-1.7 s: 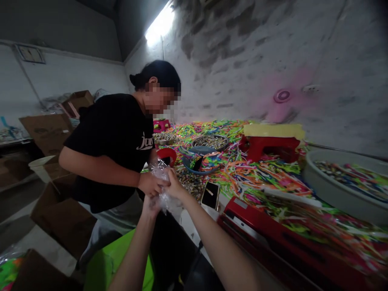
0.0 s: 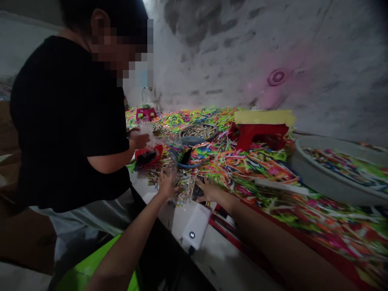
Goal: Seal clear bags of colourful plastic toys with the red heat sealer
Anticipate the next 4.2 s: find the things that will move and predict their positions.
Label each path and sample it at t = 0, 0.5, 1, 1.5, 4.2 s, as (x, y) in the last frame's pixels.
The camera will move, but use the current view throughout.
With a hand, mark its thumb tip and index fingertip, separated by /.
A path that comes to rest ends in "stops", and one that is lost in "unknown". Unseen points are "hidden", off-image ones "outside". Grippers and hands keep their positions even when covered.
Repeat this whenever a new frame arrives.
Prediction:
bunch of clear plastic bags: (144, 136) (144, 136) (144, 136) (147, 156) hidden
loose clear plastic bag: (181, 191) (181, 191) (179, 173) (175, 142) hidden
green plastic stool: (97, 267) (97, 267) (97, 267) (97, 267) (148, 262)
left hand: (180, 188)/(176, 171) (176, 179)/(180, 176) (176, 167)/(177, 164) (164, 170)/(166, 159) (119, 264)/(113, 267)

